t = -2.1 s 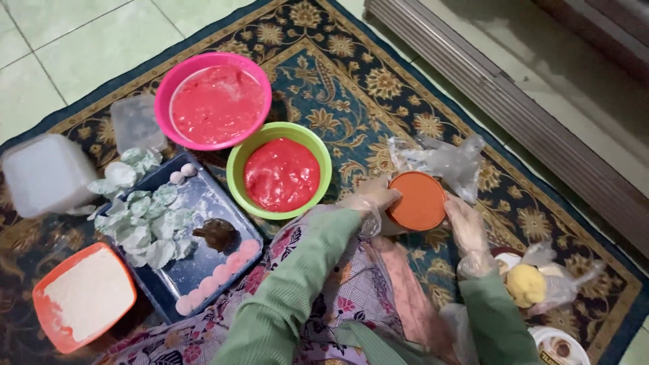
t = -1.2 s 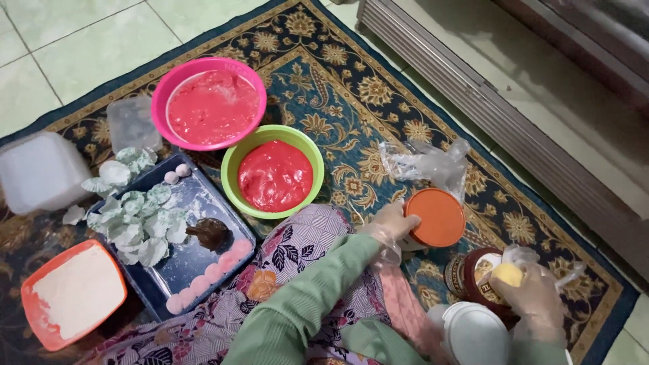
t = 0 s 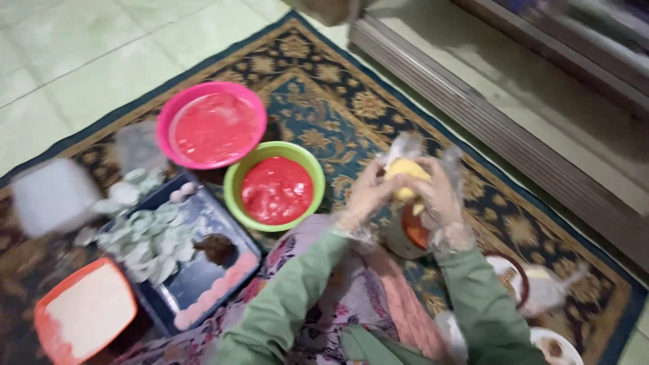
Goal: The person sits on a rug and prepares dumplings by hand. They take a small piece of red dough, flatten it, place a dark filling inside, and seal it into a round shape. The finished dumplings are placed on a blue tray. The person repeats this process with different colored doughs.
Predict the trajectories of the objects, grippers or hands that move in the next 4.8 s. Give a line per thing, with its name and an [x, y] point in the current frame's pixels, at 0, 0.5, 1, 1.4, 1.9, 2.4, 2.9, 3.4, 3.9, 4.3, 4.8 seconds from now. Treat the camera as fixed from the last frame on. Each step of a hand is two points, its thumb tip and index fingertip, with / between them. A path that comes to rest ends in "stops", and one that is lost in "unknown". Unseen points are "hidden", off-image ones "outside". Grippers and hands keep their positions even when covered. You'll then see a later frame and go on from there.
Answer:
piping bag of yellow filling: [407, 178] [213, 204] [160, 244] [176, 252] [176, 244] [169, 244] [187, 235] [181, 233] [161, 257] [185, 259] [193, 264]
left hand: [402, 176]/[391, 161] [205, 196]/[208, 193] [153, 232]/[162, 231] [157, 241]/[173, 247] [187, 259]/[161, 245] [178, 264]/[167, 246] [197, 258]/[195, 249] [194, 262]/[185, 244] [176, 274]/[163, 244] [197, 279]/[185, 263] [202, 278]/[188, 263]
right hand: [411, 175]/[422, 156] [221, 175]/[219, 184] [168, 249]/[136, 226] [173, 252]/[162, 238] [170, 226]/[174, 231] [144, 271]/[164, 262] [164, 256]/[172, 242] [145, 243]/[155, 239] [131, 278]/[153, 254] [156, 275]/[181, 268] [165, 283]/[184, 271]

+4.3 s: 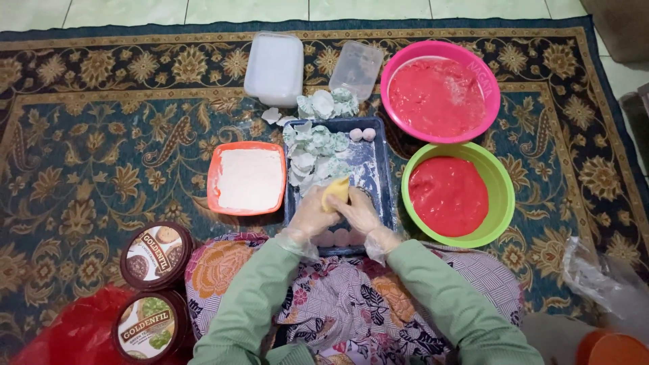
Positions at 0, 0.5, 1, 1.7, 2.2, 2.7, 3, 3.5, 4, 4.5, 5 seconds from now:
piping bag of yellow filling: [336, 194] [331, 199] [325, 207] [322, 217] [328, 214] stops
small piece of red dough: hidden hidden hidden hidden hidden hidden hidden [424, 195] [406, 180] [389, 174] [386, 177]
left hand: [341, 220]/[336, 198] [334, 217]/[328, 195] [323, 216]/[315, 219] [310, 210]/[308, 215] [380, 201]/[382, 199] [435, 236]/[421, 230] [429, 235]/[416, 226] [430, 237]/[417, 228] [401, 165]/[415, 166] [387, 166]/[389, 166] [394, 176]/[390, 174]
right hand: [325, 198]/[337, 203] [319, 205]/[334, 204] [312, 214]/[323, 213] [340, 210]/[338, 207] [432, 181]/[422, 168] [428, 199]/[422, 197] [428, 191]/[426, 196] [423, 202]/[426, 185] [406, 183]/[409, 169] [414, 172]/[431, 140] [389, 191]/[394, 168]

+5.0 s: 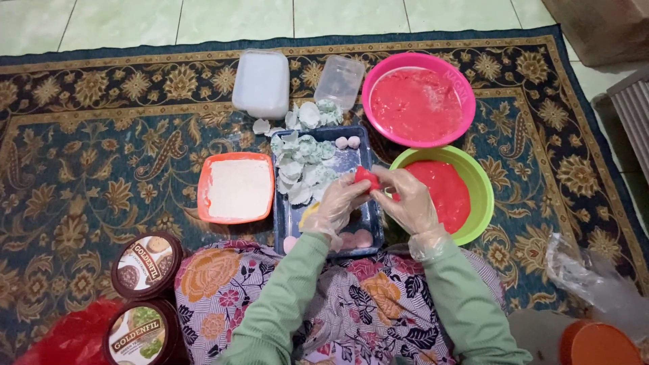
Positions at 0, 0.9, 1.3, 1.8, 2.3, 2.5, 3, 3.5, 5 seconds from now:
small piece of red dough: [366, 179] [356, 179] [350, 183] [311, 182] [313, 195] [318, 194] [318, 191] [312, 186] [281, 184]
left hand: [374, 179]/[371, 177] [371, 181]/[367, 179] [348, 175]/[346, 175] [305, 170]/[308, 173] [315, 194]/[320, 182] [329, 196]/[332, 184] [315, 185]/[317, 182] [319, 192]/[316, 182] [283, 191]/[278, 179]
right hand: [369, 193]/[373, 170] [361, 190]/[362, 178] [368, 194]/[366, 192] [410, 211]/[411, 211] [351, 185]/[349, 175] [314, 197]/[313, 184] [325, 184]/[324, 180] [316, 188]/[324, 180] [301, 213]/[310, 211]

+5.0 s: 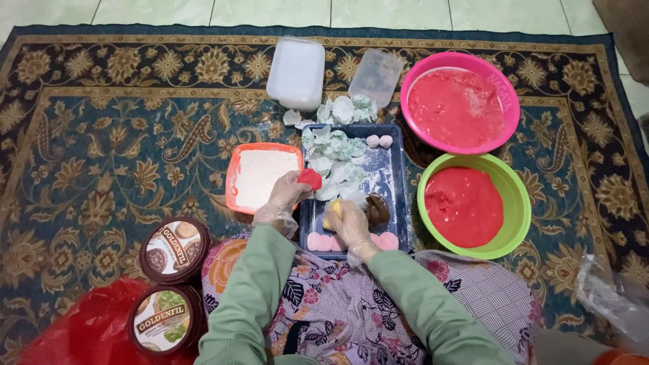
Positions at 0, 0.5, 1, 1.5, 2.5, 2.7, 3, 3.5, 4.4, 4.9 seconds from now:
small piece of red dough: [309, 179] [310, 181] [309, 180] [312, 181] [317, 184] [318, 184] [330, 188] [336, 192] stops
left hand: [311, 187]/[306, 174] [313, 188]/[308, 175] [312, 187]/[307, 176] [312, 188]/[309, 176] [320, 178]/[317, 178] [321, 178]/[318, 177] [334, 190]/[336, 183] [339, 187]/[339, 182] [343, 192]/[337, 181] [339, 190]/[337, 181]
right hand: [328, 211]/[336, 210] [329, 207]/[335, 208] [323, 221]/[340, 210] [328, 217]/[339, 211] [328, 211]/[342, 191] [331, 203]/[339, 183] [335, 193]/[341, 173] [337, 188]/[338, 183] [332, 190]/[343, 182] [342, 184]/[347, 179]

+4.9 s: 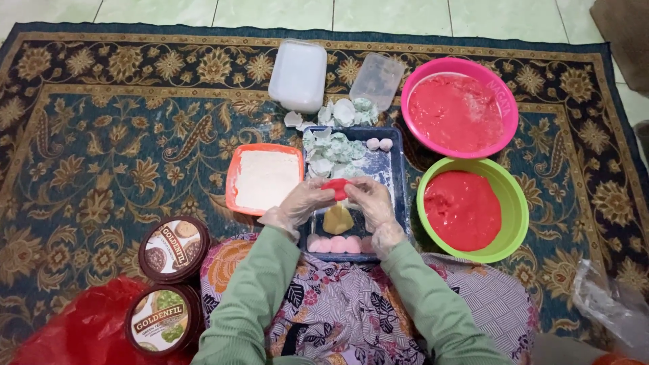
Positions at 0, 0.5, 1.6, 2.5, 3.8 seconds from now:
small piece of red dough: [337, 189] [315, 175] [329, 195] [323, 188] [341, 188]
left hand: [339, 191]/[338, 183] [323, 183]/[314, 169] [323, 204]/[333, 193] [325, 202]/[324, 178] [340, 212]/[345, 176]
right hand: [342, 185]/[347, 180] [324, 215]/[340, 207] [330, 205]/[334, 217] [335, 205]/[335, 199] [349, 187]/[360, 171]

